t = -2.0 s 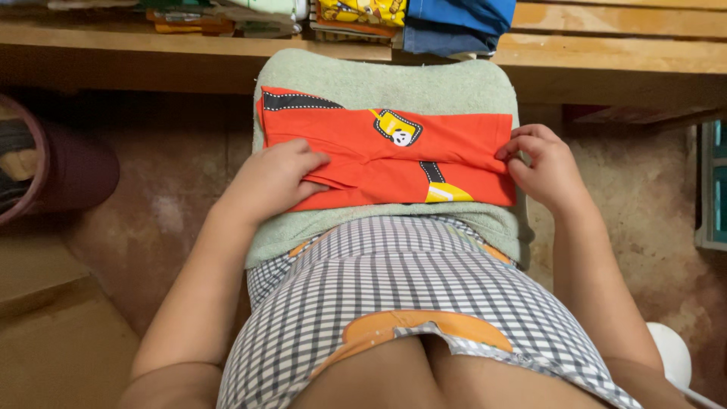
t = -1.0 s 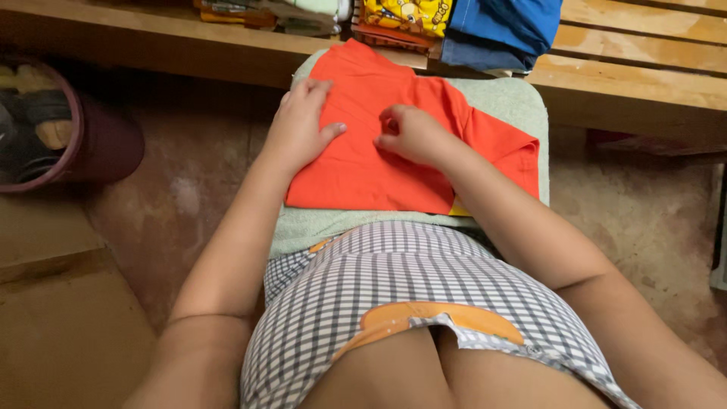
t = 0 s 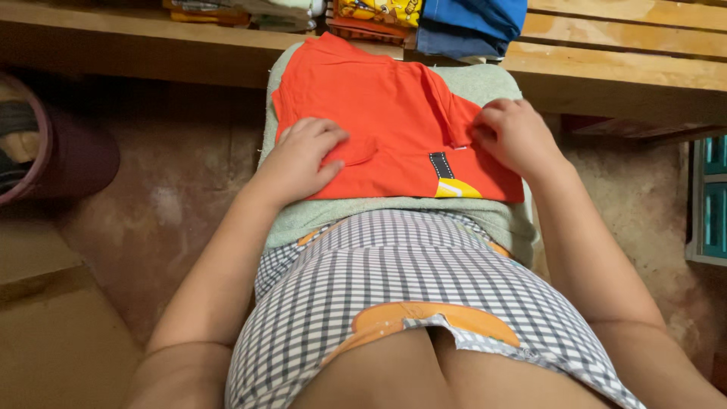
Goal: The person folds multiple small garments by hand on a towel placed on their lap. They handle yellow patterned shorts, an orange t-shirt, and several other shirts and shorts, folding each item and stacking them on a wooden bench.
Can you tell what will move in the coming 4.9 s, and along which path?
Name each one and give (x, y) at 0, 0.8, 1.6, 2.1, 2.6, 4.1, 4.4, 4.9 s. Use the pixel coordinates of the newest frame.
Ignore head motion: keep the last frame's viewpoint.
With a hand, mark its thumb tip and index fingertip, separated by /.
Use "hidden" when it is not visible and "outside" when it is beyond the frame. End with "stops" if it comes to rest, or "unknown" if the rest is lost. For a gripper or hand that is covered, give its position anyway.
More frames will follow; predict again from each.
orange t-shirt: (392, 127) (401, 127) (399, 130) (402, 127) (402, 132) (402, 159) stops
left hand: (339, 164)/(344, 137) (317, 154)/(317, 126) (306, 162)/(303, 127) (326, 157)/(311, 119) (331, 59)/(331, 38) (314, 167)/(320, 142) (313, 143)/(311, 119) (346, 171)/(358, 134)
right hand: (480, 133)/(482, 119) (487, 96)/(497, 63) (373, 175)/(372, 162) (436, 147)/(441, 148) (495, 90)/(496, 73) (374, 156)/(377, 135) (377, 145)/(386, 122) (484, 171)/(481, 152)

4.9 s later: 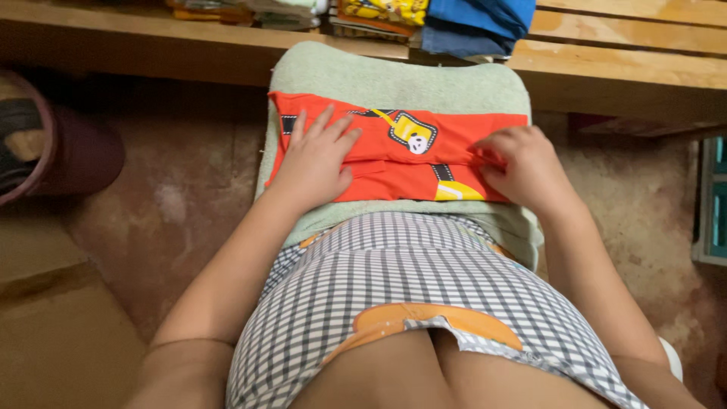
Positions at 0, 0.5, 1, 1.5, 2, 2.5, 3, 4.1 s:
orange t-shirt: (398, 155) (398, 147) (377, 138) (337, 145) (331, 144) (340, 129) (427, 70) (333, 125)
left hand: (344, 168)/(354, 131) (348, 168)/(353, 134) (328, 139)/(336, 116) (306, 139)/(293, 102) (287, 147)/(281, 107) (341, 128)/(308, 74) (383, 75)/outside (307, 153)/(302, 154)
right hand: (482, 165)/(479, 145) (516, 155)/(518, 135) (431, 110)/(447, 75) (364, 153)/(364, 117) (365, 188)/(341, 150) (347, 190)/(352, 121) (471, 69)/(438, 53) (367, 133)/(367, 110)

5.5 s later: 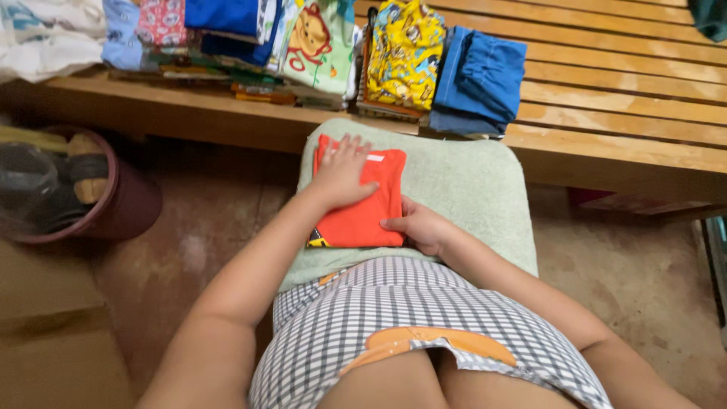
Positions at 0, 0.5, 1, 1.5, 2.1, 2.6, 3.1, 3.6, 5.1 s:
orange t-shirt: (358, 195) (367, 182) (353, 190) (381, 176) (484, 77) (476, 89) (479, 92) (479, 79) (489, 68)
left hand: (374, 189)/(367, 146) (349, 170)/(344, 161) (335, 186)/(330, 166) (350, 159)/(338, 168) (460, 77)/(433, 53) (453, 97)/(463, 77) (450, 99)/(461, 78) (456, 89)/(465, 67) (450, 114)/(448, 99)
right hand: (383, 224)/(373, 198) (418, 174)/(408, 172) (384, 171)/(377, 169) (420, 156)/(413, 161) (517, 69)/(528, 73) (449, 118)/(460, 89) (440, 138)/(464, 89) (444, 142)/(467, 82) (511, 96)/(514, 101)

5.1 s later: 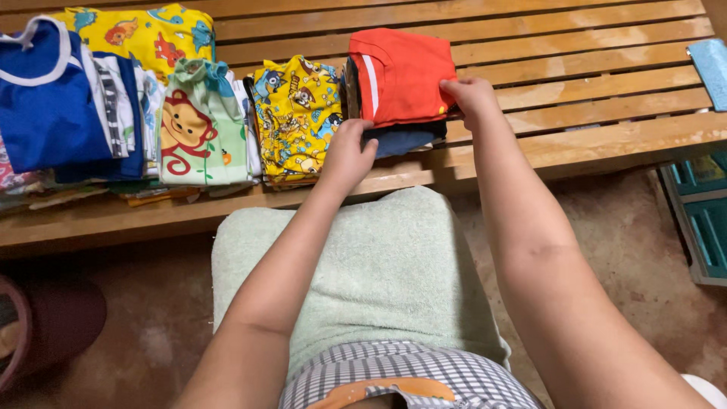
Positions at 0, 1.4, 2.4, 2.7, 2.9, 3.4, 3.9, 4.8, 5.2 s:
orange t-shirt: (403, 77) (439, 190) (508, 120) (496, 120) (513, 111) (576, 102) stops
bright blue shorts: (407, 75) (407, 75) (407, 75) (407, 75) (407, 75) (395, 88) (383, 69) (373, 62) (358, 59)
dark blue denim shorts: (403, 140) (403, 140) (403, 140) (403, 140) (403, 140) (403, 140) (430, 114) (413, 91) (402, 86)
left hand: (373, 139)/(367, 121) (400, 164)/(415, 151) (439, 168)/(432, 148) (433, 166)/(435, 153) (437, 144)/(444, 123) (422, 111)/(410, 73) (392, 82)/(387, 82) (388, 98)/(378, 76) (371, 89)/(369, 75)
right hand: (444, 82)/(450, 84) (447, 161)/(432, 144) (506, 134)/(498, 119) (500, 137)/(515, 120) (476, 114)/(482, 105) (447, 98)/(444, 95) (437, 118)/(436, 123) (447, 123)/(443, 115) (433, 126)/(430, 125)

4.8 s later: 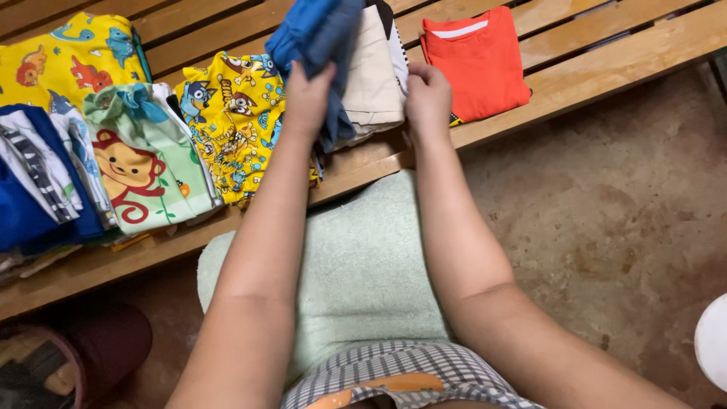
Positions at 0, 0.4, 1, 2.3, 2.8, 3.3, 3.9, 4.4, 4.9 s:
orange t-shirt: (475, 65) (475, 65) (475, 65) (475, 65) (475, 65) (475, 65) (475, 65) (475, 65) (505, 36)
bright blue shorts: (301, 28) (281, 29) (285, 30) (235, 20) (283, 18) (311, 39) (314, 43) (316, 42) (342, 60)
dark blue denim shorts: (335, 62) (316, 60) (318, 60) (283, 58) (332, 44) (359, 65) (364, 63) (368, 65) (390, 111)
beige shorts: (370, 70) (363, 73) (361, 75) (368, 91) (442, 47) (468, 82) (473, 63) (469, 78) (461, 84)
left hand: (333, 65)/(317, 40) (310, 60)/(306, 42) (312, 62)/(308, 43) (272, 47)/(264, 26) (320, 55)/(300, 21) (345, 79)/(331, 49) (346, 80)/(334, 50) (355, 87)/(337, 50) (433, 134)/(391, 41)
right hand: (409, 76)/(404, 66) (396, 83)/(393, 81) (380, 76)/(387, 72) (396, 83)/(390, 77) (464, 10)/(457, 4) (495, 61)/(494, 66) (494, 43)/(490, 45) (515, 62)/(513, 64) (481, 78)/(478, 80)

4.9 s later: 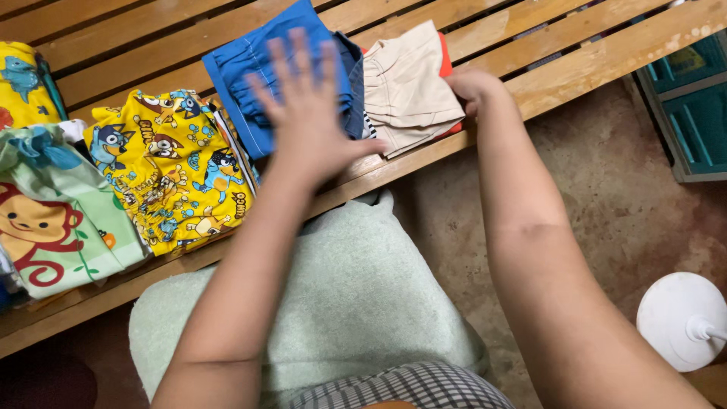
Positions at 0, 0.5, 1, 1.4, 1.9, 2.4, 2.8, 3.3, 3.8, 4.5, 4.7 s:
orange t-shirt: (443, 74) (468, 55) (464, 64) (552, 102) (490, 74) (428, 79) (415, 74) (404, 109) stops
bright blue shorts: (276, 77) (274, 85) (274, 85) (274, 85) (274, 85) (274, 85) (274, 85) (281, 73) (235, 50) (158, 66) (223, 61)
dark blue denim shorts: (350, 89) (350, 89) (350, 89) (350, 89) (350, 89) (350, 89) (350, 89) (350, 89) (310, 115) (398, 50) (437, 38)
beige shorts: (409, 91) (410, 81) (392, 75) (394, 54) (371, 90) stops
left hand: (382, 152)/(329, 55) (408, 136)/(422, 93) (416, 122)/(405, 78) (411, 84)/(398, 43) (389, 82)/(397, 69) (386, 118)/(366, 75) (400, 127)/(398, 97) (337, 114)/(304, 65) (235, 86)/(249, 84) (122, 66)/(141, 40) (212, 65)/(218, 61)
right hand: (428, 85)/(425, 87) (446, 66)/(437, 68) (440, 75)/(430, 73) (582, 115)/(581, 93) (513, 82)/(499, 56) (446, 79)/(446, 67) (412, 122)/(412, 88) (351, 70)/(347, 76) (332, 103)/(335, 86) (445, 19)/outside outside

